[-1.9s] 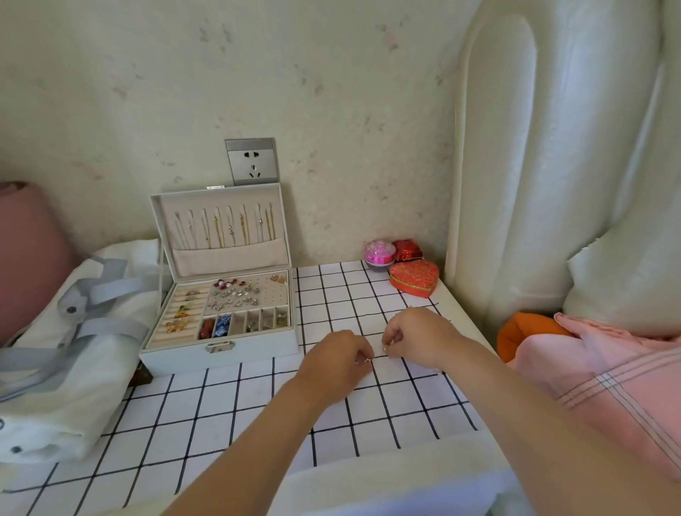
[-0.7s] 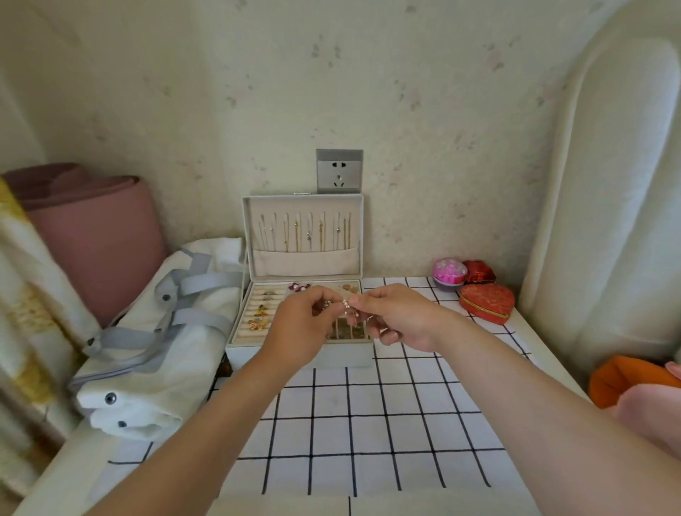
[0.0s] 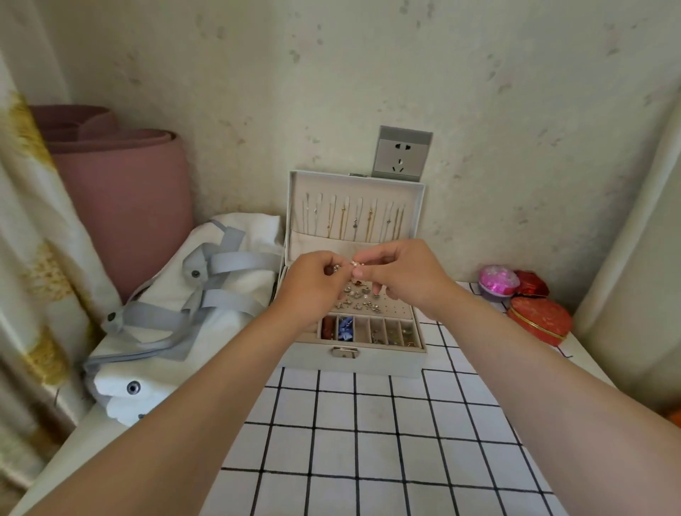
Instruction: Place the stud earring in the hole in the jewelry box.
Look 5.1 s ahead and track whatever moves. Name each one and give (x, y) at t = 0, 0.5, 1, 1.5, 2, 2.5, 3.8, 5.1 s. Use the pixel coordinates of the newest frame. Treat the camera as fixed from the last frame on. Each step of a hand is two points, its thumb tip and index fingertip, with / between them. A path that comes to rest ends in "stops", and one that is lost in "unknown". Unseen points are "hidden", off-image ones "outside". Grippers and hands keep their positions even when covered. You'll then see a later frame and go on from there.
small gold stud earring: (354, 265) (367, 269) (363, 275) hidden hidden hidden hidden hidden
small gold stud earring: (350, 267) (343, 277) (341, 275) (355, 253) (373, 258) (372, 278) hidden (376, 282)
left hand: (353, 263)/(353, 271) (336, 275)/(348, 276) (340, 273)/(345, 273) (349, 251)/(350, 256) (370, 255)/(373, 264) (367, 307)/(361, 279) (435, 309)/(436, 289) (539, 376)/(536, 362)
right hand: (354, 272)/(354, 261) (371, 267)/(370, 272) (367, 276)/(366, 284) (362, 254)/(356, 245) (375, 259)/(371, 254) (377, 274)/(372, 275) (461, 311)/(455, 306) (543, 371)/(526, 359)

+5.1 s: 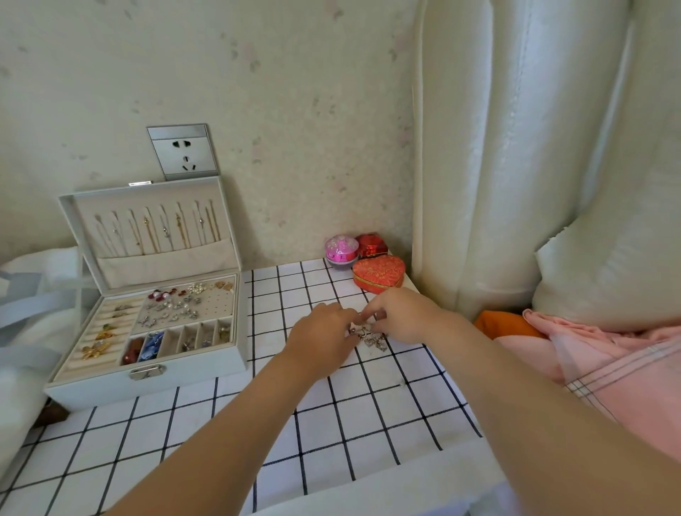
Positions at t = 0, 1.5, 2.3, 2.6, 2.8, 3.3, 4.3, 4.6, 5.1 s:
large silver dangling earring: (354, 329) (349, 324) (262, 306) (186, 307) (160, 314) (149, 330) (158, 340) hidden hidden
large silver dangling earring: (371, 336) (374, 347) (282, 306) (212, 305) (164, 313) (154, 329) (170, 338) (167, 340) (162, 345)
left hand: (360, 331)/(362, 319) (352, 322)/(348, 326) (262, 294)/(266, 296) (184, 303)/(187, 303) (155, 315)/(158, 313) (146, 324)/(146, 328) (143, 333)/(154, 328) (152, 342)/(169, 328) (153, 345)/(169, 329)
right hand: (369, 325)/(357, 318) (367, 345)/(368, 342) (285, 300)/(279, 298) (213, 297)/(210, 294) (169, 306)/(166, 306) (161, 321)/(153, 320) (177, 329)/(173, 338) (175, 321)/(161, 330) (175, 332)/(168, 344)

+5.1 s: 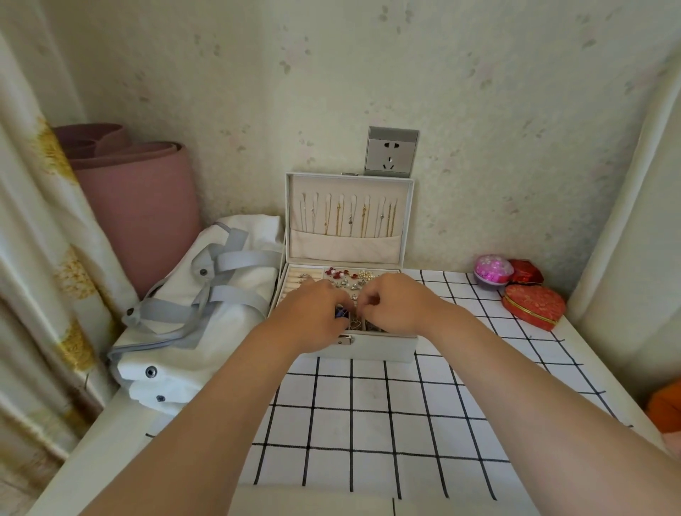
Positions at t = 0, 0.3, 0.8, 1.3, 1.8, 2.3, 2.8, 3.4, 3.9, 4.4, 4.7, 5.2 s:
small silver drop earring: (540, 383) (540, 383) (540, 383) (540, 383) (532, 378) (521, 347) (509, 334) (495, 349) (484, 341) (401, 288) (366, 299) (353, 312)
small silver drop earring: (504, 357) (504, 357) (504, 357) (504, 357) (504, 357) (504, 357) (504, 357) (502, 362) (485, 338) (420, 282) (374, 289) (355, 304)
left hand: (349, 317)/(358, 307) (350, 319)/(355, 305) (419, 312)/(421, 303) (493, 342)/(505, 339) (494, 356)/(503, 360) (502, 348)/(513, 340) (509, 338)/(506, 335) (489, 340)/(492, 344) (480, 325)/(482, 327) (398, 280)/(400, 281) (365, 294)/(369, 294) (349, 314)/(354, 310)
right hand: (366, 311)/(357, 319) (368, 316)/(352, 323) (456, 306)/(439, 306) (545, 360)/(523, 353) (529, 375)/(518, 369) (519, 360)/(522, 359) (509, 337)/(506, 322) (502, 363)/(494, 358) (482, 336)/(482, 339) (422, 282)/(422, 287) (376, 283)/(375, 288) (357, 300)/(355, 305)

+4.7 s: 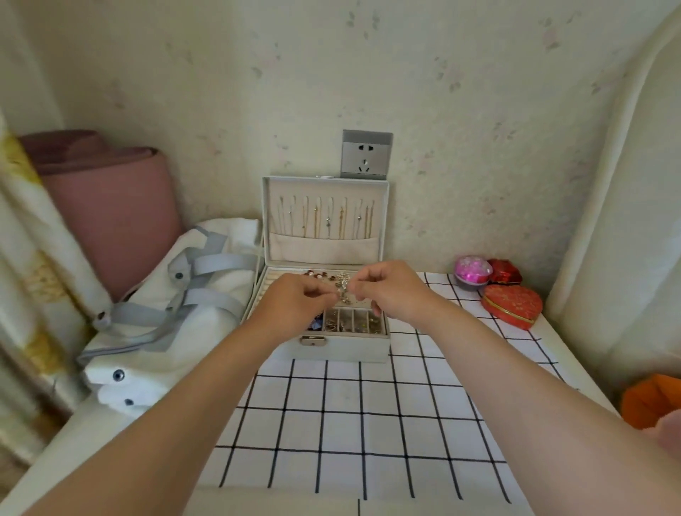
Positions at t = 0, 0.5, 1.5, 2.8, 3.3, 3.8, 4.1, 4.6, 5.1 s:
small silver drop earring: (337, 300) (326, 313) hidden hidden hidden hidden hidden hidden hidden
small silver drop earring: (346, 290) (330, 305) hidden hidden hidden hidden hidden hidden hidden
left hand: (338, 295)/(342, 296) (323, 316)/(329, 311) (326, 323)/(327, 300) (483, 373)/(491, 362) (468, 369)/(479, 373) (506, 375)/(521, 365) (498, 371)/(507, 368) (452, 348)/(478, 347) (496, 374)/(502, 365)
right hand: (348, 284)/(347, 289) (331, 301)/(329, 307) (337, 317)/(321, 323) (522, 376)/(510, 362) (512, 376)/(493, 370) (550, 425)/(548, 411) (538, 416)/(533, 410) (519, 378)/(512, 374) (502, 377)/(493, 377)

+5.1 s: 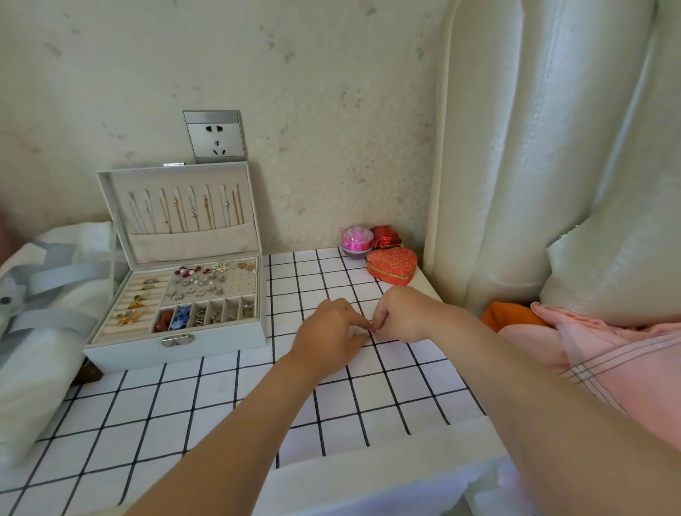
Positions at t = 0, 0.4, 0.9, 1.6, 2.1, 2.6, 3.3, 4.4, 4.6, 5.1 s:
tiny silver stud earring: (371, 330) (369, 327) (337, 306) (248, 273) (237, 275) (238, 281) hidden hidden hidden hidden
tiny silver stud earring: hidden (359, 335) (332, 310) (208, 288) (199, 283) (212, 282) (225, 269) (244, 285) (244, 287) hidden
left hand: (367, 332)/(374, 323) (365, 335)/(358, 330) (330, 315)/(333, 311) (205, 296)/(206, 291) (199, 286)/(199, 280) (208, 285)/(215, 275) (219, 269)/(225, 267) (235, 302)/(233, 276) (236, 301)/(233, 284) (286, 295)/(289, 283)
right hand: (376, 334)/(369, 336) (375, 332)/(366, 328) (343, 306)/(335, 304) (253, 275)/(248, 273) (247, 275)/(242, 275) (247, 281)/(240, 282) (230, 270)/(228, 266) (247, 285)/(243, 282) (246, 287)/(245, 288) (307, 297)/(301, 296)

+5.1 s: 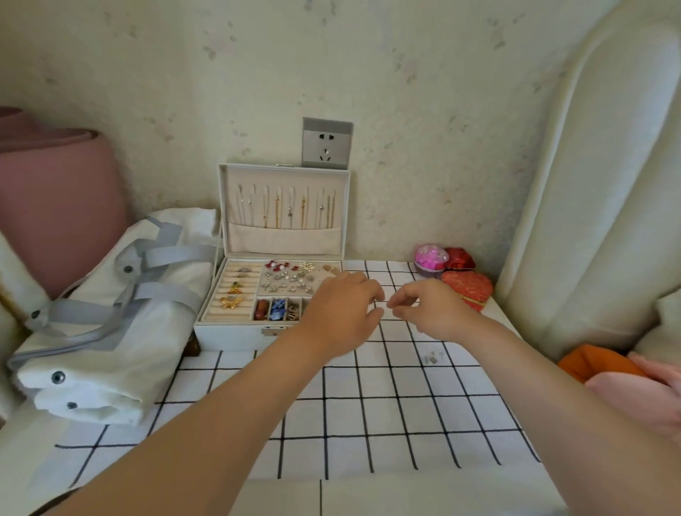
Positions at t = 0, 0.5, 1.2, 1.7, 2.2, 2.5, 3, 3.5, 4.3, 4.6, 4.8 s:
tiny pale stud earring: (433, 357) (432, 355) (437, 325) (435, 333) (399, 302) (366, 284) (321, 265) (314, 270) hidden hidden hidden
tiny pale stud earring: hidden hidden (424, 365) (421, 366) (389, 304) (362, 287) (295, 261) (291, 269) (296, 259) (300, 264) (312, 263)
left hand: (383, 304)/(384, 293) (419, 355)/(432, 338) (424, 360)/(431, 359) (422, 366)/(426, 361) (387, 303)/(390, 300) (362, 287)/(364, 287) (294, 258)/(294, 259) (288, 269)/(292, 264) (302, 262)/(299, 257) (299, 262)/(293, 253) (294, 262)/(301, 257)
right hand: (393, 309)/(387, 307) (434, 360)/(428, 354) (435, 331)/(432, 322) (435, 338)/(433, 333) (398, 306)/(401, 304) (361, 288)/(362, 286) (325, 267)/(322, 266) (320, 267)/(317, 272) (296, 265)/(293, 259) (301, 269)/(301, 263) (314, 263)/(315, 263)

